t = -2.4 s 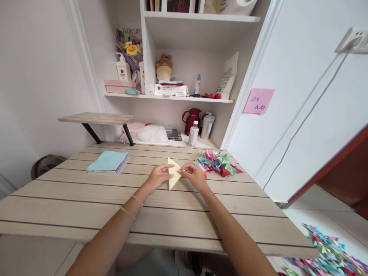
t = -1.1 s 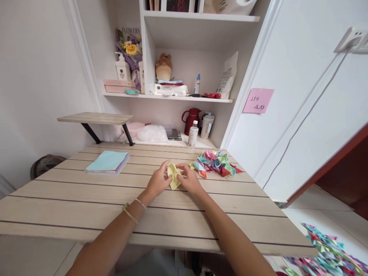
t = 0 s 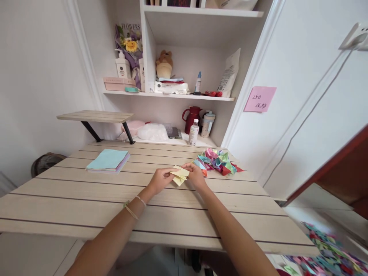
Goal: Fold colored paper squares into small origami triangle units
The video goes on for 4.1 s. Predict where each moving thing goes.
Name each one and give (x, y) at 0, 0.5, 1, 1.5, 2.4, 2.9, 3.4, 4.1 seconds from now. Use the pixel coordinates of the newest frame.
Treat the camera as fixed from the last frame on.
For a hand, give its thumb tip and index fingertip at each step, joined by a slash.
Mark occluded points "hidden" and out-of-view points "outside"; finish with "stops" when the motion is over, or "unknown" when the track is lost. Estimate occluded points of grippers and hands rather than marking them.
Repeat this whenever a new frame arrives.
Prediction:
yellow origami paper: (180, 175) (176, 171) (175, 171) (174, 168) (178, 170) (175, 165) (174, 169) (174, 169)
left hand: (175, 175)/(179, 171) (173, 174)/(173, 168) (169, 167)/(169, 165) (171, 172)/(169, 160) (173, 176)/(175, 165) (168, 165)/(167, 164) (168, 166)/(168, 164) (173, 172)/(172, 170)

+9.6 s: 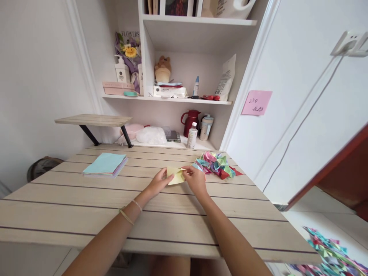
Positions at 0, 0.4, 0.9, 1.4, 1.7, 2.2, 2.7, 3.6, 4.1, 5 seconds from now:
left hand: (174, 177)/(174, 170) (171, 175)/(171, 173) (176, 181)/(176, 177) (174, 178)/(171, 177) (176, 179)/(175, 175) (169, 172)/(171, 172) stops
right hand: (186, 173)/(182, 169) (183, 173)/(180, 171) (184, 172)/(181, 171) (179, 175)/(177, 174) (179, 175)/(177, 173) (178, 174)/(175, 171) (179, 173)/(176, 169) (178, 176)/(175, 170) (181, 171)/(178, 173) (178, 175)/(175, 175)

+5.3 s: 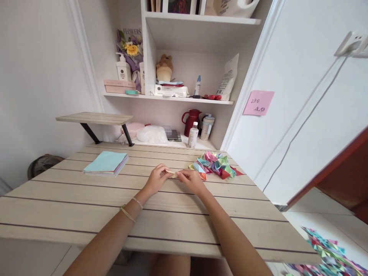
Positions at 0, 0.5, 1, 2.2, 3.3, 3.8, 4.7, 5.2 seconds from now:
right hand: (178, 174)/(176, 179) (178, 176)/(176, 179) (179, 173)/(174, 172) (178, 175)/(175, 171) (178, 173)/(177, 174) (178, 174)/(177, 174) (179, 174)/(177, 175) (177, 175)/(176, 170)

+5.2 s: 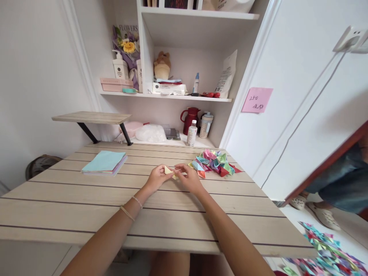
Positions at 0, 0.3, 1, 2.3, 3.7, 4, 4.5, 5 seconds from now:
yellow origami paper: (170, 172) (171, 171) (172, 167) (181, 156) stops
light blue paper square: (103, 161) (103, 161) (103, 161) (106, 159) (172, 170) (171, 171) (172, 174) (168, 172)
left hand: (173, 175)/(171, 171) (173, 173)/(170, 169) (166, 166)/(166, 163) (118, 160)/(121, 165) (166, 171)/(167, 166) (165, 170)/(167, 166) (160, 169)/(161, 169) (164, 170)/(164, 164)
right hand: (176, 174)/(175, 169) (175, 175)/(174, 172) (179, 172)/(178, 167) (203, 161)/(202, 155) (183, 173)/(185, 162) (183, 172)/(183, 163) (187, 173)/(181, 171) (181, 177)/(177, 165)

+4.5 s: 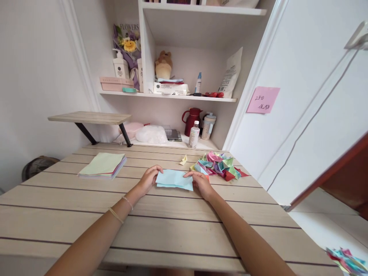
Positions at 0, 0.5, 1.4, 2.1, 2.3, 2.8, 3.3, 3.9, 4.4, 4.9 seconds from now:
light blue paper square: (174, 179) (171, 177) (175, 175) (173, 175) (177, 178) (177, 176) (170, 189) (172, 181) (177, 179) (175, 177)
left hand: (161, 172)/(162, 173) (165, 174)/(165, 167) (170, 178)/(172, 176) (174, 187)/(176, 183) (173, 182)/(176, 186) (176, 188)/(178, 184) (169, 176)/(174, 174) (170, 182)/(173, 169) (176, 185)/(176, 171) (177, 187)/(163, 161)
right hand: (190, 177)/(184, 174) (184, 182)/(179, 168) (179, 183)/(174, 186) (178, 184)/(178, 182) (179, 182)/(182, 183) (181, 180)/(181, 175) (178, 191)/(175, 187) (179, 194)/(176, 184) (181, 181)/(183, 173) (179, 181)/(179, 174)

